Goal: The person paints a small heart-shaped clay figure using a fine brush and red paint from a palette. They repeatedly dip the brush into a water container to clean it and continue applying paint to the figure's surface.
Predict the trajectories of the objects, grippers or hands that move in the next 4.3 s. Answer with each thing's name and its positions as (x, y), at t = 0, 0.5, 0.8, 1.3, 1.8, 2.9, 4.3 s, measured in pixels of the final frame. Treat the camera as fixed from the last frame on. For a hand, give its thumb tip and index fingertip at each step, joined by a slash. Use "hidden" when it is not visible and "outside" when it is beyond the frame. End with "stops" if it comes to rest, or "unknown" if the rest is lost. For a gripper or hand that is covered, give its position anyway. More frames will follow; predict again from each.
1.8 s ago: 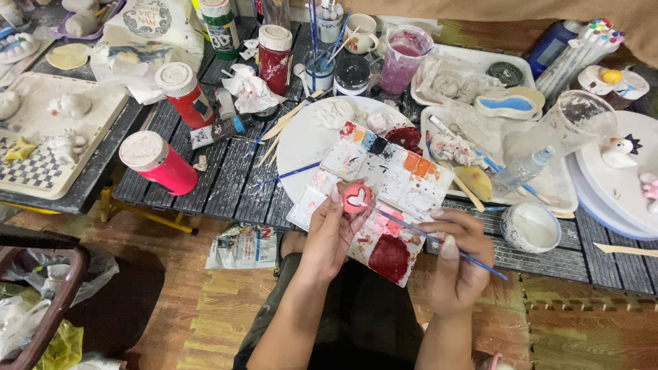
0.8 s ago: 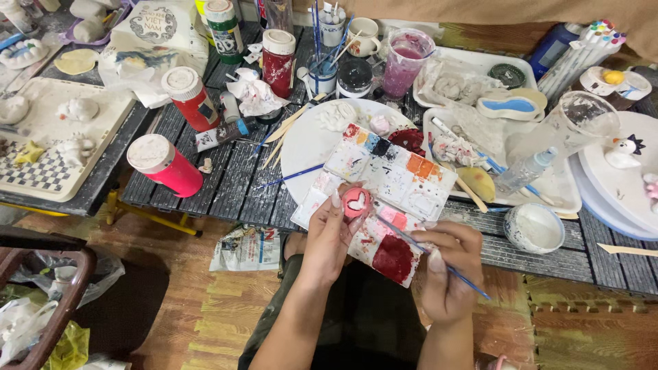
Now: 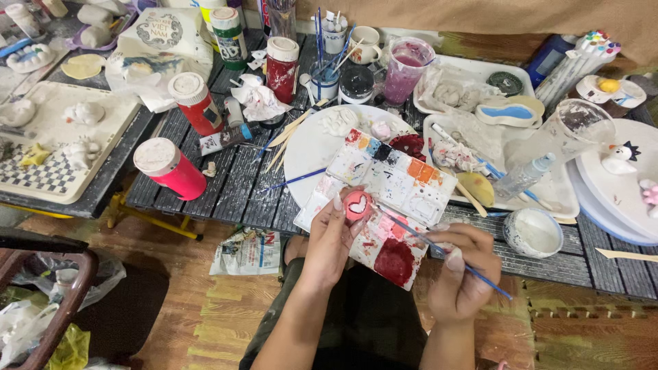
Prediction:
fine blue-handled paintbrush: (444, 253) (445, 252) (446, 250) (445, 250) (441, 258) (445, 256) (475, 257)
right hand: (451, 253)/(455, 249) (453, 252)/(462, 249) (453, 250)/(460, 246) (451, 249)/(431, 245) (443, 251)/(433, 250) (456, 252)/(458, 254) (492, 261)/(492, 262)

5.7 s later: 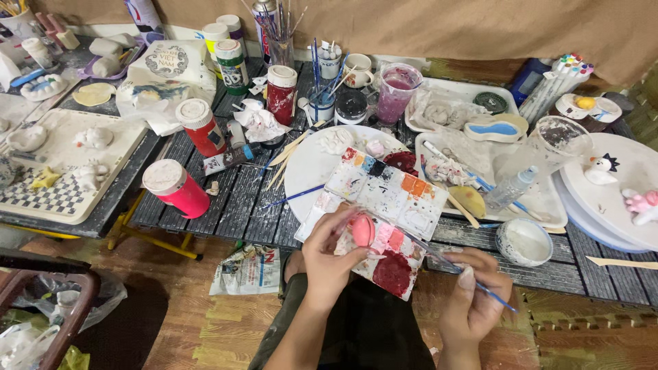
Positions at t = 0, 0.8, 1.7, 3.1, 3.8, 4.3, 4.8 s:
round pink clay figure with white heart: (362, 230) (353, 225) (358, 228) (357, 229) (356, 232) (340, 226) (340, 224)
fine blue-handled paintbrush: (455, 268) (461, 275) (434, 287) (435, 290) (502, 266) (491, 226) (449, 178)
left hand: (370, 251)/(355, 209) (331, 217)/(356, 210) (340, 221)/(361, 214) (340, 221)/(358, 212) (363, 251)/(348, 216) (323, 222)/(337, 206) (318, 217)/(343, 215)
right hand: (465, 272)/(476, 274) (469, 270)/(474, 273) (441, 285)/(453, 291) (439, 288)/(452, 292) (512, 269)/(517, 274) (503, 231)/(500, 226) (444, 182)/(446, 176)

